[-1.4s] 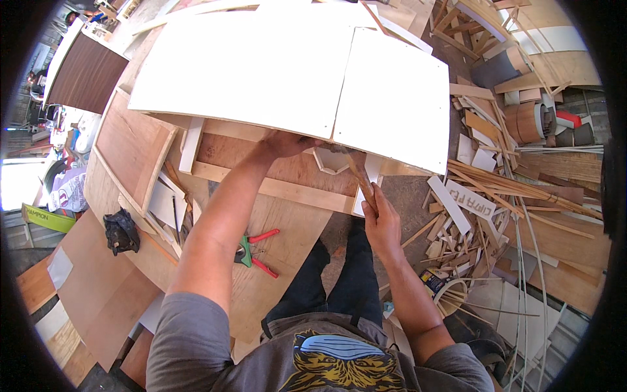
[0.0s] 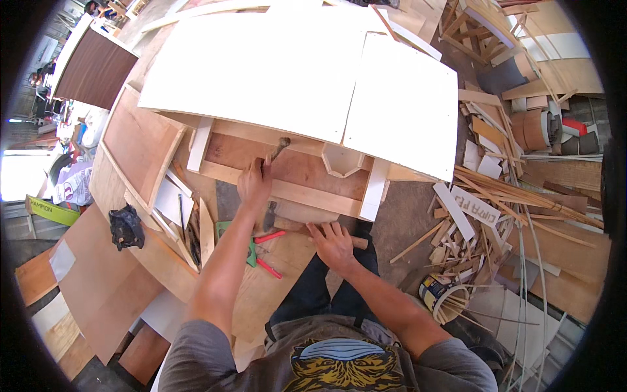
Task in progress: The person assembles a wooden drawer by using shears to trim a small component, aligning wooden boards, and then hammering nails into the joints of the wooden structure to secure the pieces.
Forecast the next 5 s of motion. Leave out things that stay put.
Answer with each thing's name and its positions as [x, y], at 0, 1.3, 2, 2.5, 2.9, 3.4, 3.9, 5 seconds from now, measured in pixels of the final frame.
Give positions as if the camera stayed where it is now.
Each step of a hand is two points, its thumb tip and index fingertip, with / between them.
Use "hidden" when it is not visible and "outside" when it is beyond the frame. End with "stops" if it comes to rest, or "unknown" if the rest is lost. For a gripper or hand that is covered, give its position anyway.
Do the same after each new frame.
large claw hammer with wooden handle: [306, 228] [309, 230] [311, 230] [342, 231] [370, 219] [380, 194] [381, 175] [384, 179]
small hammer with wooden handle: [274, 155] [281, 168] [285, 160] [321, 163] [330, 162] [336, 157] [338, 158] [330, 145]
left hand: [269, 160]/[263, 164] [342, 160]/[340, 160] [288, 168]/[275, 159] [312, 172]/[313, 174] [325, 168]/[321, 175] [325, 165]/[319, 171] [328, 165]/[324, 166] [323, 140]/[314, 142]
right hand: [317, 237]/[312, 224] [354, 148]/[358, 133] [324, 243]/[330, 227] [362, 254]/[369, 239] [386, 248]/[393, 234] [398, 225]/[399, 215] [399, 204]/[399, 201] [398, 210]/[396, 206]

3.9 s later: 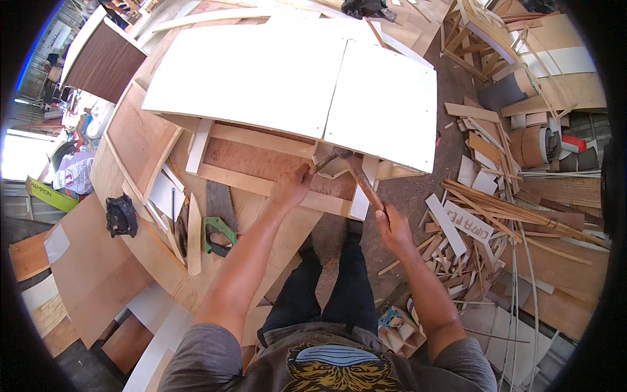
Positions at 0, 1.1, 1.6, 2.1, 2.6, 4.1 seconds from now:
large claw hammer with wooden handle: [362, 182] [367, 187] [365, 189] [322, 208] [288, 219] [253, 217]
small hammer with wooden handle: [322, 164] [316, 152] [299, 157] [280, 193] [226, 229] [205, 237]
black metal shears: [180, 236] [180, 236] [180, 236] [180, 236] [180, 236] [271, 228]
left hand: [312, 170]/[309, 171] [310, 146]/[302, 148] [292, 158]/[289, 168] [277, 201]/[281, 210] [233, 230]/[231, 233] [263, 202]/[272, 207]
right hand: [379, 211]/[381, 209] [379, 218]/[378, 214] [372, 220]/[378, 213] [334, 237]/[341, 229] [305, 242]/[313, 236] [273, 247]/[275, 211]

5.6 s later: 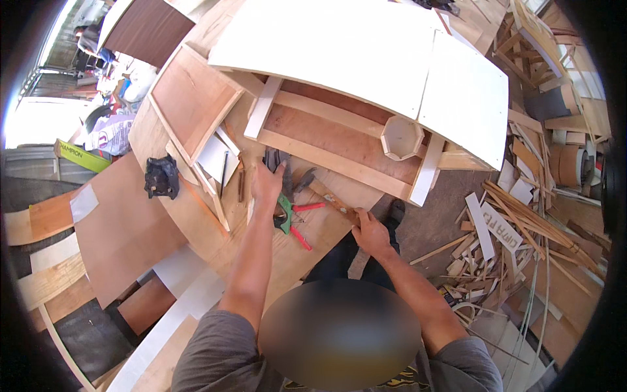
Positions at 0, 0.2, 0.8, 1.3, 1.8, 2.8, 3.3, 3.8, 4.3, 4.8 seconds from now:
large claw hammer with wooden handle: [331, 198] [332, 200] [347, 202] [397, 195] [352, 192] [383, 186] [363, 145] [359, 130] [359, 131] [364, 129]
small hammer with wooden handle: [261, 204] [252, 202] [250, 194] [350, 185] [359, 199] [416, 262] [439, 252] [433, 240] [434, 220] [423, 162]
left hand: [284, 162]/[265, 158] [267, 176]/[253, 175] [258, 199]/[253, 202] [332, 179]/[344, 199] [342, 203]/[351, 208] [379, 184]/[391, 189] [371, 153]/[356, 150] [366, 136]/[346, 136] [371, 135]/[352, 133] [372, 136]/[356, 132]
right hand: [354, 228]/[358, 211] [351, 226]/[358, 210] [362, 234]/[371, 223] [395, 234]/[406, 227] [363, 226]/[364, 212] [382, 255]/[387, 245] [413, 252]/[412, 246] [416, 247]/[415, 245] [418, 235]/[421, 233] [418, 180]/[428, 171]

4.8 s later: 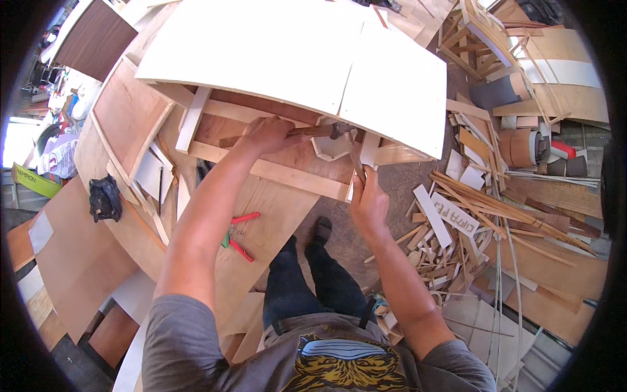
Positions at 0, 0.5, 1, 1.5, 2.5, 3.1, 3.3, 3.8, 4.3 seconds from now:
right hand: [355, 179]/[365, 168] [348, 177]/[358, 169] [350, 179]/[358, 174] [345, 174]/[352, 173] [346, 183]/[357, 177] [341, 178]/[352, 171] [343, 176]/[353, 170] [343, 181]/[354, 174] [337, 180]/[351, 168]

